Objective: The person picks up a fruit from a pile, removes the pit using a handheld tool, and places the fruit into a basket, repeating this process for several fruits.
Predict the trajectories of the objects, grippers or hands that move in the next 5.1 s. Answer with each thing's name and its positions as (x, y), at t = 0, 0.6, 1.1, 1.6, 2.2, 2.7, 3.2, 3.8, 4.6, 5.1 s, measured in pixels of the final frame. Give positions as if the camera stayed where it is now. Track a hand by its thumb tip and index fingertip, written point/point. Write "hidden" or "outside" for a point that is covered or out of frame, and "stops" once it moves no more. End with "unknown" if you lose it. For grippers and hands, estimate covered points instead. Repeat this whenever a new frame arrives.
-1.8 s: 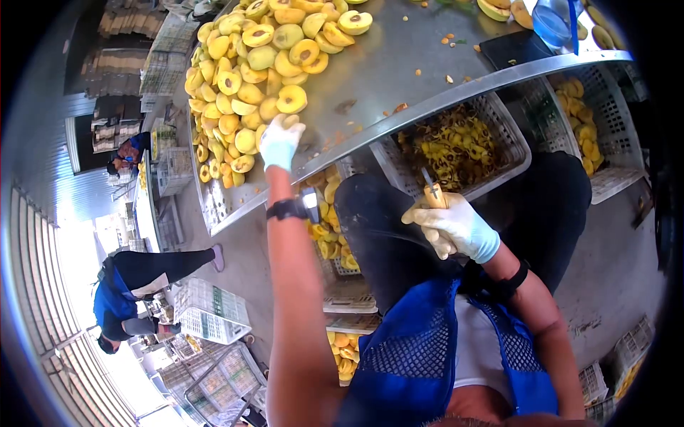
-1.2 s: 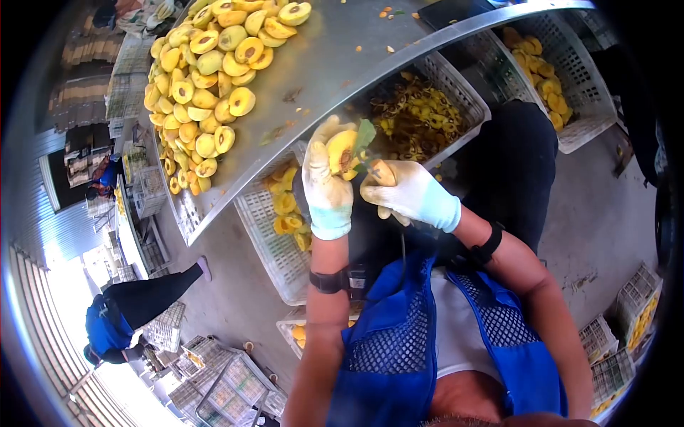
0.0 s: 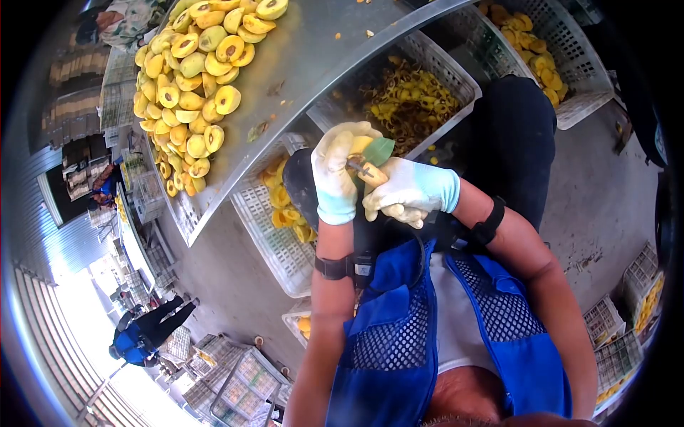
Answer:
wooden-handled pitting tool: (370, 173) (371, 144) (362, 155) (374, 139) (378, 129) (368, 133) (361, 141) (369, 131) (366, 156) (361, 159)
yellow peach half with leaves: (360, 147) (265, 166) (322, 137) (347, 128) (261, 165) hidden hidden hidden hidden hidden
yellow peach half: (228, 99) (228, 99) (228, 99) (228, 99) (228, 99) (227, 94) (249, 110) (331, 132) (322, 160) (325, 151)
left hand: (341, 134)/(363, 129) (232, 166)/(251, 142) (294, 138)/(310, 111) (357, 133)/(336, 102) (270, 159)/(248, 150) (232, 97)/(211, 90) (241, 109)/(241, 103) (321, 134)/(318, 115) (319, 166)/(314, 139) (331, 156)/(297, 137)
right hand: (372, 208)/(378, 215) (355, 171)/(356, 182) (343, 174)/(351, 178) (359, 156)/(365, 165) (361, 146)/(372, 125) (358, 149)/(368, 137) (351, 158)/(357, 154) (352, 149)/(354, 152) (352, 175)/(356, 173) (352, 179)/(355, 179)

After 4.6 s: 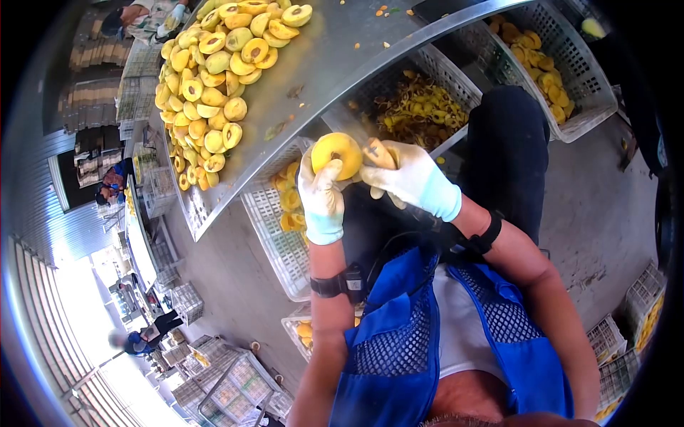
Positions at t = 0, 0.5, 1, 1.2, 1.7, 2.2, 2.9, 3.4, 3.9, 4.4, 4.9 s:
wooden-handled pitting tool: (378, 154) (373, 157) (377, 160) (381, 162) (380, 168) (384, 178) (378, 177) (373, 180) (377, 158) (376, 149) (371, 162)
yellow peach half: (337, 156) (340, 146) (350, 144) (353, 146) (356, 151) (359, 156) (366, 152) (359, 151) hidden hidden hidden
yellow peach half: (231, 135) (231, 135) (231, 135) (231, 135) (231, 135) (231, 135) (231, 135) (231, 135) (231, 135) (237, 129) (284, 136)
left hand: (334, 161)/(330, 138) (346, 153)/(314, 134) (376, 156)/(332, 129) (378, 159)/(336, 130) (373, 160)/(335, 136) (375, 161)/(352, 138) (376, 152)/(377, 135) (342, 146)/(359, 127) (239, 172)/(230, 167) (247, 129)/(231, 127) (295, 137)/(265, 120)
right hand: (365, 171)/(368, 170) (364, 175)/(366, 176) (364, 178)/(367, 183) (371, 184)/(373, 189) (370, 187)/(376, 193) (380, 207)/(389, 211) (377, 206)/(384, 210) (370, 211)/(376, 217) (363, 182)/(369, 189) (359, 166)/(365, 175) (356, 177)/(362, 179)

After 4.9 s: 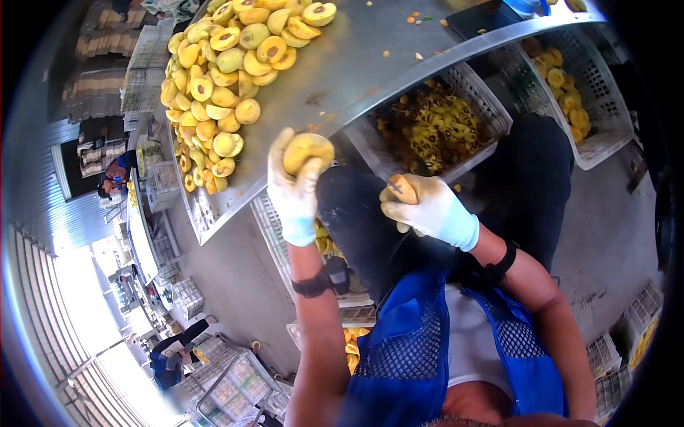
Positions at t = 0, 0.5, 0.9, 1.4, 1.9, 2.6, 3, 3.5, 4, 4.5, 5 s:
wooden-handled pitting tool: (402, 189) (427, 172) (412, 187) (410, 200) (404, 216) (397, 232) (392, 242) (382, 264) (400, 240) (413, 167) (406, 171)
yellow peach half: (308, 154) (383, 181) (385, 178) (382, 192) (380, 202) (375, 213) (371, 217) (369, 232) (340, 238) hidden hidden
left hand: (322, 157)/(287, 133) (395, 189)/(364, 157) (393, 180)/(366, 155) (391, 200)/(370, 163) (397, 207)/(375, 178) (388, 215)/(385, 195) (388, 219)/(383, 210) (370, 233)/(369, 221) (314, 230)/(329, 203) (225, 182)/(215, 182) (230, 167)/(220, 167)
right hand: (386, 205)/(391, 206) (409, 181)/(407, 191) (408, 204)/(413, 194) (410, 223)/(408, 226) (399, 241)/(406, 243) (399, 260)/(407, 263) (394, 268)/(405, 271) (390, 286)/(401, 289) (401, 274)/(400, 280) (398, 185)/(388, 199) (390, 190)/(383, 200)

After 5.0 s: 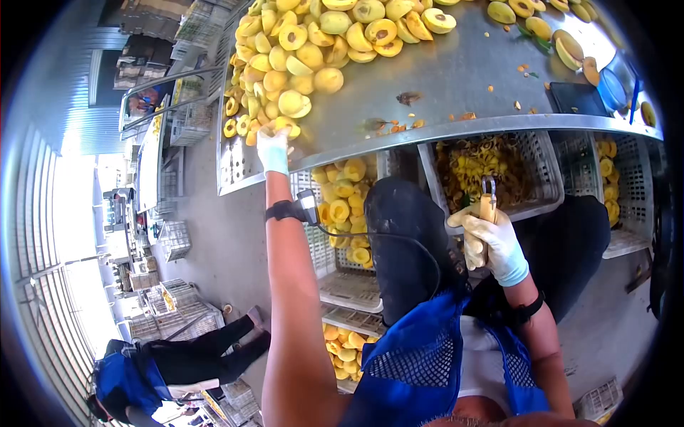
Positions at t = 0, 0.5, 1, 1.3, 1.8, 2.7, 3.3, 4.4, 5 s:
wooden-handled pitting tool: (487, 207) (478, 220) (493, 227) (492, 227) (489, 227) (481, 219) (483, 203) (484, 236) (485, 245)
yellow peach half: (284, 128) (355, 126) (452, 199) (457, 206) (464, 207) (461, 210) (463, 223) (468, 221) (470, 226)
left hand: (287, 128)/(274, 124) (351, 136)/(339, 110) (452, 218)/(438, 164) (458, 224)/(442, 171) (471, 228)/(449, 178) (464, 221)/(452, 181) (465, 225)/(456, 194) (484, 238)/(470, 190) (482, 238)/(466, 195)
right hand: (467, 218)/(455, 224) (458, 235)/(457, 238) (478, 239)/(478, 238) (479, 239)/(481, 238) (475, 239)/(474, 237) (474, 228)/(484, 224) (484, 212)/(490, 208) (470, 265)/(468, 268) (471, 270)/(473, 276)

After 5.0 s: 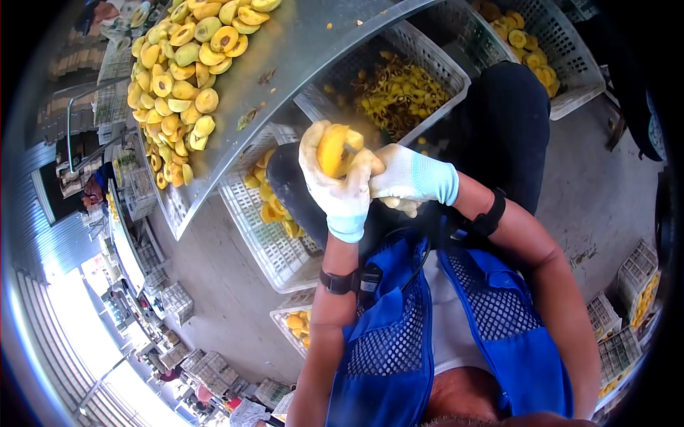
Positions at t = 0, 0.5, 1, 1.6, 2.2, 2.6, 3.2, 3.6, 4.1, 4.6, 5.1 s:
wooden-handled pitting tool: (370, 161) (372, 165) (367, 169) (370, 147) (358, 125) (349, 137) (351, 147) (358, 147) (360, 147) (362, 146) (355, 159)
yellow peach half: (337, 151) (342, 150) (346, 147) (308, 148) hidden hidden hidden hidden hidden hidden hidden
pale yellow peach half: (198, 140) (198, 140) (198, 140) (198, 140) (195, 140) (196, 135) (316, 134) (326, 133) (330, 134) (334, 131) (328, 145)
left hand: (360, 156)/(314, 126) (362, 154)/(333, 124) (363, 145)/(358, 125) (272, 146)/(292, 121) (200, 143)/(185, 144) (204, 137)/(194, 133) (325, 146)/(302, 117) (337, 151)/(314, 117) (337, 148)/(313, 120) (341, 148)/(319, 116) (322, 136)/(323, 120)
right hand: (366, 191)/(378, 196) (370, 192)/(379, 192) (368, 204)/(376, 207) (359, 182)/(363, 197) (339, 148)/(340, 159) (331, 158)/(336, 164) (342, 161)/(359, 160) (354, 160)/(366, 164) (357, 169)/(361, 165) (363, 164)/(368, 162) (356, 177)/(362, 186)

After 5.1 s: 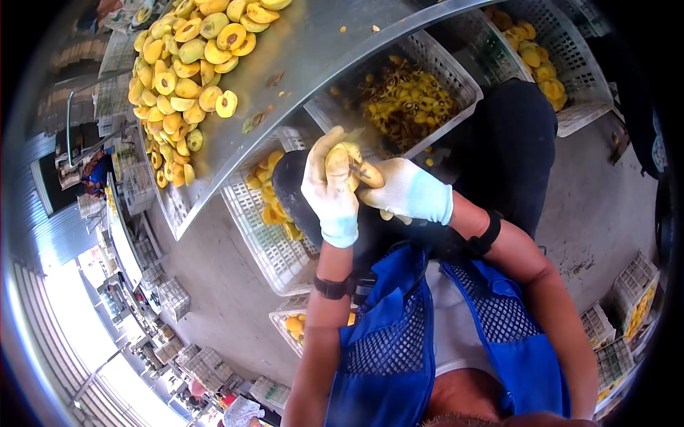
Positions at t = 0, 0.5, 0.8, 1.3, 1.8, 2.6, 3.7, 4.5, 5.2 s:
wooden-handled pitting tool: (368, 173) (374, 181) (375, 182) (367, 186) (375, 143) (368, 145) (375, 156) (373, 178) (366, 183)
pale yellow peach half: (344, 162) (356, 166) (357, 168) (349, 165) hidden hidden hidden hidden hidden
yellow peach half: (227, 104) (227, 104) (227, 104) (227, 104) (227, 104) (280, 101) (350, 145) (351, 164) (323, 167)
left hand: (337, 151)/(337, 132) (357, 149)/(369, 142) (367, 162)/(376, 149) (338, 150)/(363, 138) (239, 162)/(230, 152) (290, 103)/(272, 89) (353, 150)/(331, 123) (352, 171)/(351, 140) (330, 173)/(323, 136)
right hand: (368, 192)/(372, 200) (375, 211)/(387, 214) (374, 213)/(387, 216) (368, 219)/(377, 226) (357, 167)/(358, 184) (354, 160)/(364, 164) (374, 169)/(384, 170) (377, 212)/(386, 217) (363, 217)/(368, 225)

